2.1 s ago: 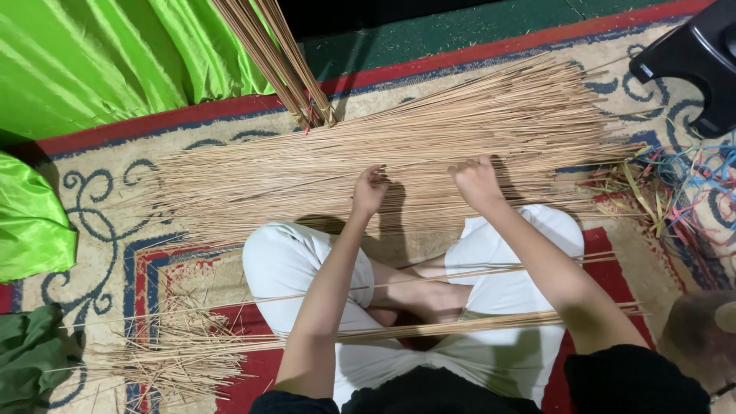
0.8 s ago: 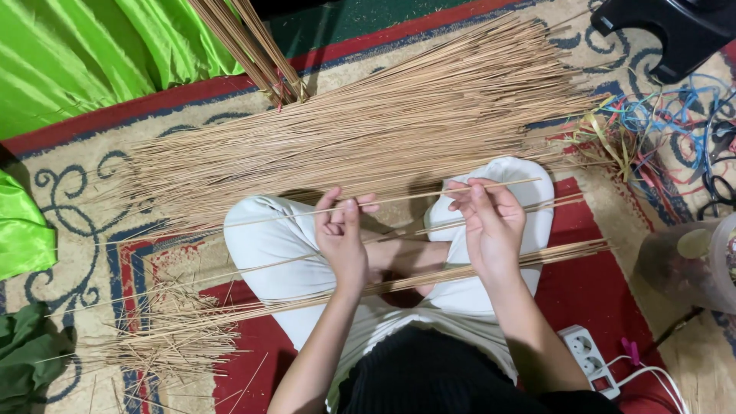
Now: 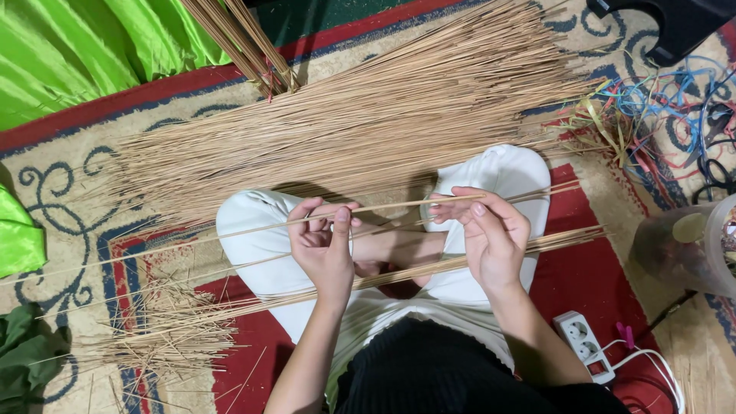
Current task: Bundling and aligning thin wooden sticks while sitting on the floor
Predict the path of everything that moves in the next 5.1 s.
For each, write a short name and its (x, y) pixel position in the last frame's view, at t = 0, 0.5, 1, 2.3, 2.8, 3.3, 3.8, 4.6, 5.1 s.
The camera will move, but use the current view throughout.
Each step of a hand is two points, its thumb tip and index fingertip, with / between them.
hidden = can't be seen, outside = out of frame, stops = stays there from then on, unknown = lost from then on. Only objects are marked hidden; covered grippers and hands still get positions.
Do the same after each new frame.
long thin wooden stick: (241, 232) (246, 228) (246, 233) (250, 237) (252, 238) (252, 238) (252, 236) (252, 240) (253, 245)
left hand: (346, 208)/(319, 198) (344, 215)/(316, 200) (339, 215)/(315, 209) (346, 217)/(323, 212) (351, 218)/(325, 212) (353, 221)/(328, 216) (355, 219)/(331, 211) (355, 219)/(329, 213) (360, 221)/(336, 217)
right hand: (478, 206)/(456, 190) (479, 206)/(454, 196) (478, 207)/(468, 190) (468, 194)/(461, 184) (503, 195)/(474, 186) (490, 203)/(476, 191) (492, 200)/(476, 192) (486, 200)/(474, 187) (484, 194)/(478, 199)

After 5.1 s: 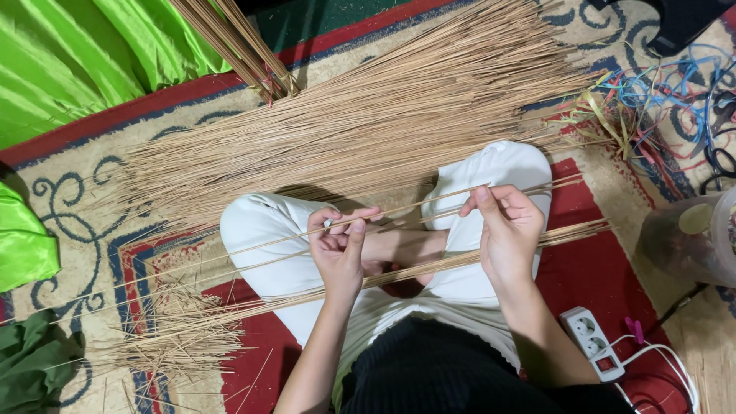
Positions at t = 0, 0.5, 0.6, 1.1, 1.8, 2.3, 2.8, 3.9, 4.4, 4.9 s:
left hand: (359, 221)/(335, 217) (352, 219)/(329, 216) (350, 218)/(328, 216) (352, 220)/(328, 213) (350, 218)/(328, 210) (351, 218)/(329, 210) (352, 218)/(331, 210) (362, 226)/(341, 216) (361, 226)/(341, 224) (360, 226)/(342, 232)
right hand: (482, 191)/(476, 196) (449, 208)/(443, 213) (446, 209)/(433, 214) (486, 198)/(469, 192) (470, 202)/(466, 191) (449, 211)/(447, 212) (484, 198)/(475, 192) (465, 216)/(461, 207) (479, 209)/(462, 201) (478, 208)/(459, 200)

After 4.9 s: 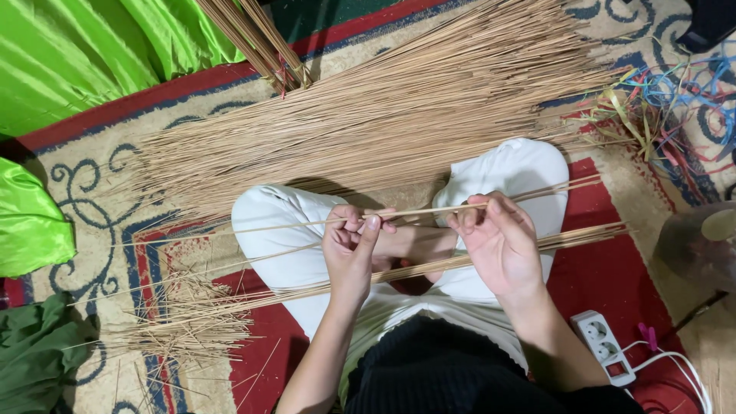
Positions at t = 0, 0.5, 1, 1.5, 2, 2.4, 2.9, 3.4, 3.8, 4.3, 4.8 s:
long thin wooden stick: (259, 229) (259, 226) (264, 222) (279, 225) (264, 235) (273, 221) (309, 209) (340, 210) (373, 212) (466, 191) (486, 186)
left hand: (373, 219)/(354, 225) (371, 214)/(352, 220) (373, 209)/(356, 217) (360, 209)/(353, 205) (363, 210)/(364, 201) (359, 207)/(362, 195) (353, 204)/(360, 197) (362, 206)/(372, 198) (392, 211)/(403, 208) (353, 205)/(372, 202) (339, 202)/(359, 193)
right hand: (494, 205)/(475, 197) (489, 207)/(469, 195) (492, 195)/(474, 188) (540, 173)/(522, 169) (528, 174)/(506, 169) (549, 170)/(533, 170) (512, 184)/(503, 188) (511, 185)/(502, 187) (474, 199)/(478, 196) (539, 177)/(540, 179) (558, 175)/(556, 177)

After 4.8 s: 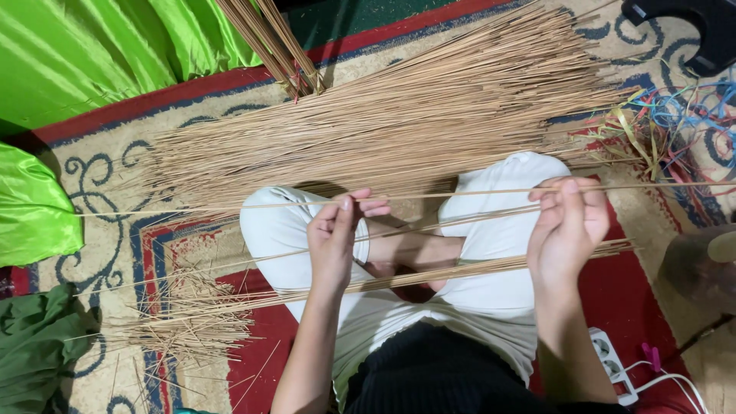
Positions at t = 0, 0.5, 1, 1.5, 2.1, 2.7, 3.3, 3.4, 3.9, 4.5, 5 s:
long thin wooden stick: (495, 192) (554, 203) (567, 197) (553, 206) (561, 203) (585, 195) (582, 197) (582, 198) (548, 194) (544, 204) (528, 202)
left hand: (347, 201)/(367, 193) (387, 207)/(415, 203) (336, 201)/(357, 192) (380, 212)/(399, 213) (410, 226)/(429, 223) (369, 212)/(387, 210) (374, 206)/(392, 207) (395, 210)/(408, 211) (369, 206)/(386, 215) (360, 202)/(378, 208) (382, 202)/(397, 210)
right hand: (568, 184)/(567, 186) (498, 203)/(488, 210) (593, 187)/(581, 194) (510, 204)/(504, 207) (499, 209)/(492, 212) (543, 194)/(532, 197) (523, 200)/(513, 202) (514, 202)/(504, 203) (508, 197)/(495, 197) (490, 205)/(480, 207) (490, 200)/(479, 200)

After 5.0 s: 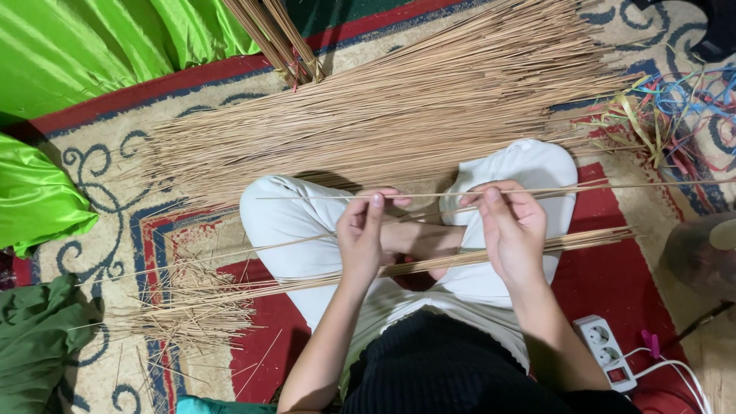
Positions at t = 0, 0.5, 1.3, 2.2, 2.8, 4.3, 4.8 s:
long thin wooden stick: (529, 191) (519, 200) (447, 189) (440, 208) (440, 197) (398, 201) (350, 192)
left hand: (381, 193)/(396, 201) (399, 197)/(409, 204) (341, 184)/(358, 186) (399, 205)/(414, 211) (398, 197)/(415, 194) (410, 192)/(431, 196) (348, 185)/(365, 204)
right hand: (491, 190)/(479, 190) (471, 195)/(460, 198) (501, 185)/(493, 185) (484, 192)/(479, 198) (501, 184)/(491, 190) (501, 182)/(486, 193) (574, 168)/(548, 171)

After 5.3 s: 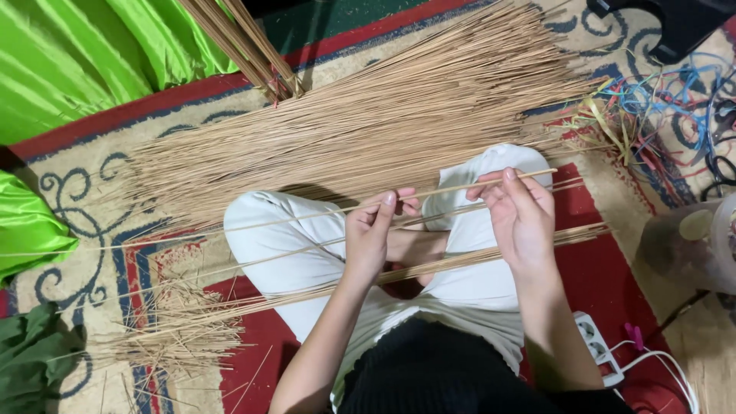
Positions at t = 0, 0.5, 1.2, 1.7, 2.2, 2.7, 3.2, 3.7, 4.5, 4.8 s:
long thin wooden stick: (293, 219) (274, 224) (280, 223) (288, 225) (302, 225) (312, 225) (311, 224) (334, 221) (354, 231) (351, 235)
left hand: (394, 194)/(412, 188) (377, 201)/(394, 199) (375, 202)/(391, 198) (359, 204)/(375, 204) (365, 206)/(380, 211) (378, 206)/(392, 210) (380, 208)/(392, 210) (385, 214)/(394, 210) (407, 220)/(415, 218) (410, 224)/(417, 218)
right hand: (511, 172)/(488, 177) (507, 179)/(485, 184) (510, 185)/(487, 188) (530, 179)/(505, 180) (509, 188)/(503, 192) (478, 199)/(494, 195) (462, 204)/(470, 199) (469, 202)/(480, 199) (456, 214)/(487, 202) (455, 213)/(488, 202)

